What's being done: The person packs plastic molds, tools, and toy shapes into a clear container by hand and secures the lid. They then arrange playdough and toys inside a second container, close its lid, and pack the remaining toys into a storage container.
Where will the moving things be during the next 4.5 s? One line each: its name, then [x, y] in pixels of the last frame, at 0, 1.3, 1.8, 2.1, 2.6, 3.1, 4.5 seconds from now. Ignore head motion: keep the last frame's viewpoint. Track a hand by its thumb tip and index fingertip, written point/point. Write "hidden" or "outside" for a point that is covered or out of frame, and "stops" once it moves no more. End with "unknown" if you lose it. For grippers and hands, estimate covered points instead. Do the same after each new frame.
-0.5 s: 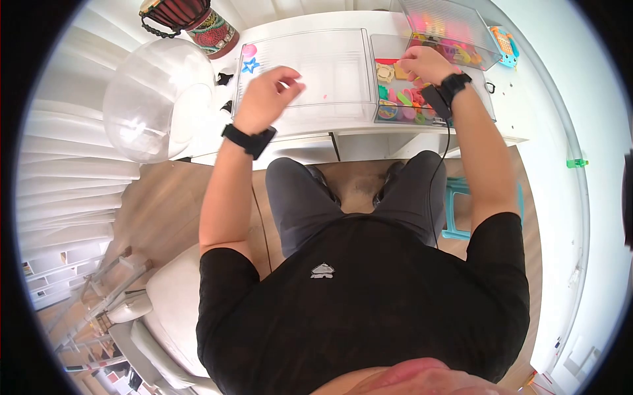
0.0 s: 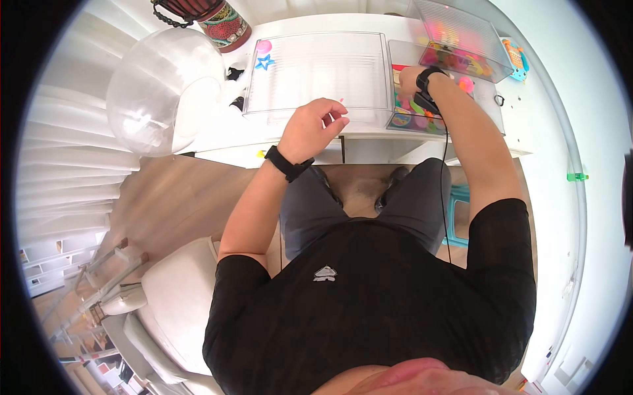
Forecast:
small pink plastic mold: hidden [362, 95] [258, 71] [345, 76] [420, 79] hidden hidden
blue star-shaped cutter: [264, 61] [264, 61] [264, 61] [264, 61] [264, 61] [264, 60] [416, 94]
left hand: [345, 121]/[342, 115] [359, 100]/[356, 91] [258, 72]/[253, 66] [343, 80]/[342, 73] [377, 75]/[371, 61] [268, 63]/[256, 59] [418, 75]/[412, 62]
right hand: [403, 99]/[414, 95] [370, 94]/[372, 92] [399, 132]/[396, 129] [411, 114]/[408, 109] [420, 75]/[422, 75] [411, 87]/[415, 88] [458, 103]/[454, 101]

